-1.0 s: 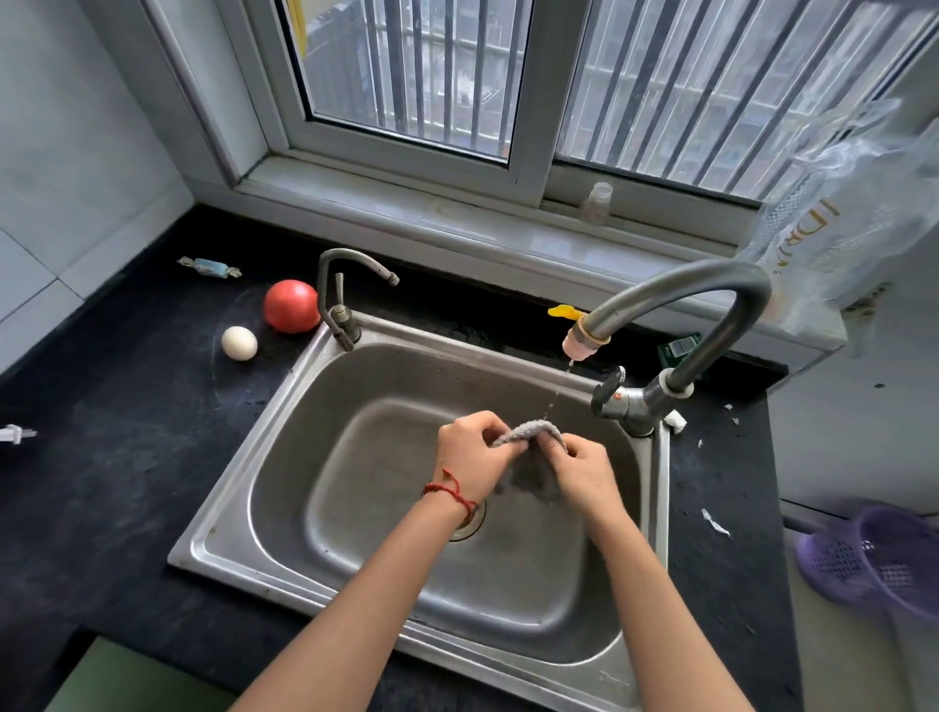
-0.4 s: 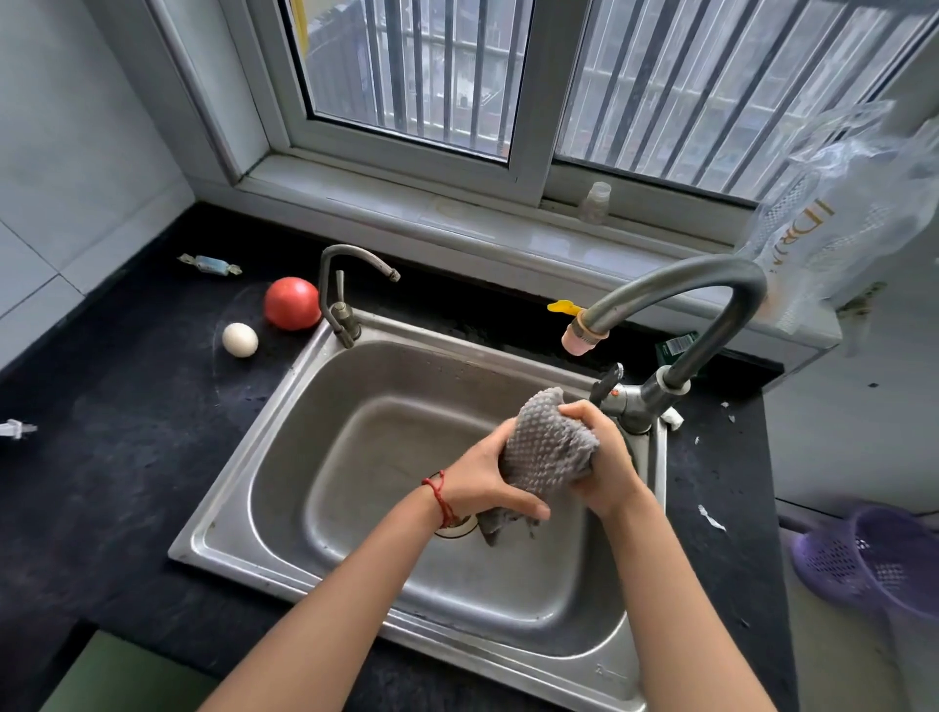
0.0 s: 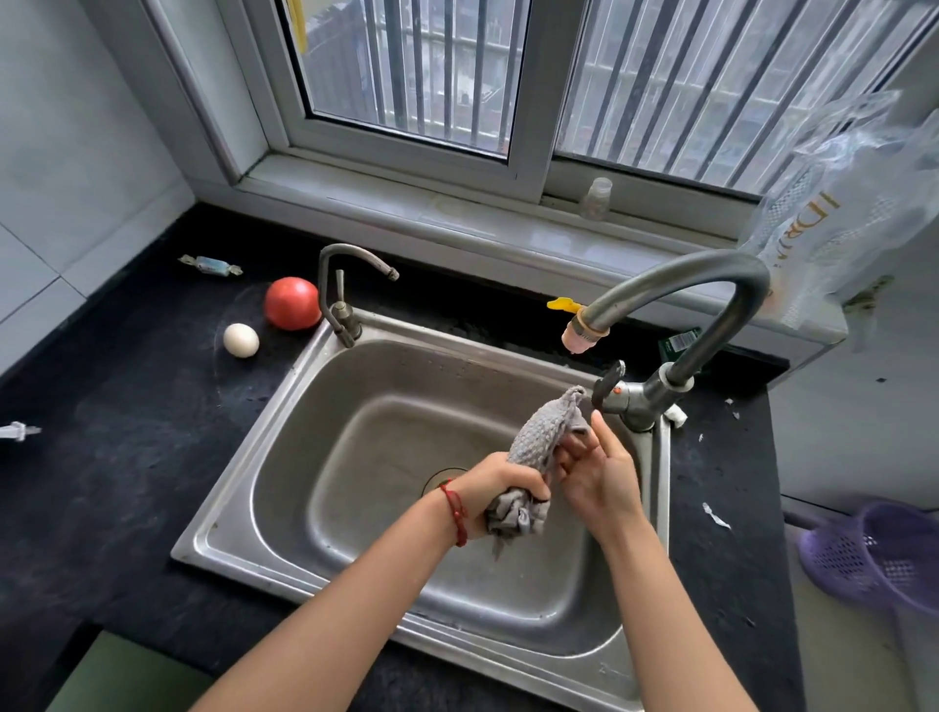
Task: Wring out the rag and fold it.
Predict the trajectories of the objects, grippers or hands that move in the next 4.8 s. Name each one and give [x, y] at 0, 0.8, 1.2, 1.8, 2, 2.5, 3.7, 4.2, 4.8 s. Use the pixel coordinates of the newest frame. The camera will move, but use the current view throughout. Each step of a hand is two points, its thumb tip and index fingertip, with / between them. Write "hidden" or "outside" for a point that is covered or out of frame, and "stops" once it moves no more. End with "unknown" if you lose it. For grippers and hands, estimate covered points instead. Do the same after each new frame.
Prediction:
gray textured rag: [537, 448] [533, 474] [529, 477] [515, 495] [509, 498] [519, 524] [511, 521] [512, 521] [523, 492]
left hand: [547, 499]/[542, 493] [530, 503]/[525, 512] [533, 491]/[520, 492] [532, 537]/[504, 533] [497, 515]/[488, 511] [493, 517]/[501, 501] [493, 521]/[490, 517] [486, 499]/[482, 500] [509, 511]/[497, 496]
right hand: [585, 412]/[563, 423] [520, 440]/[533, 435] [540, 450]/[552, 432] [540, 461]/[543, 460] [538, 503]/[534, 482] [545, 549]/[543, 543] [537, 525]/[528, 518] [515, 555]/[513, 558] [535, 501]/[538, 431]

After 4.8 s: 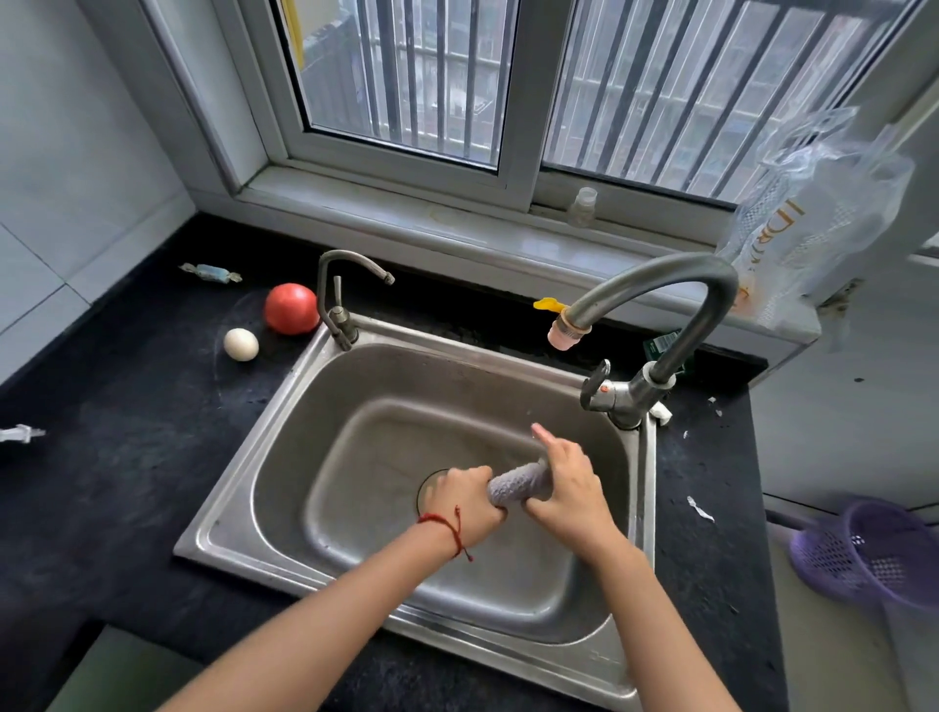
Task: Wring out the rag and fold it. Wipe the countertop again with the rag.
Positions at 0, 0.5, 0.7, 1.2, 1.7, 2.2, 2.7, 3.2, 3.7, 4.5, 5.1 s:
gray textured rag: [515, 486] [526, 492] [524, 513] [510, 505] [510, 502] [497, 521] [487, 512] [480, 541] [464, 521] [339, 631] outside
left hand: [502, 504]/[490, 490] [532, 525]/[512, 524] [506, 515]/[510, 530] [503, 509]/[498, 508] [490, 474]/[507, 487] [486, 477]/[499, 477] [491, 484]/[484, 454] [470, 502]/[482, 480] [472, 516]/[466, 482] [253, 674]/[256, 675] outside
right hand: [526, 493]/[528, 427] [520, 462]/[537, 468] [547, 465]/[534, 447] [515, 467]/[534, 453] [532, 467]/[516, 462] [512, 475]/[512, 477] [490, 489]/[490, 481] [513, 529]/[500, 516] [504, 491]/[486, 451] [329, 637]/[344, 589] outside

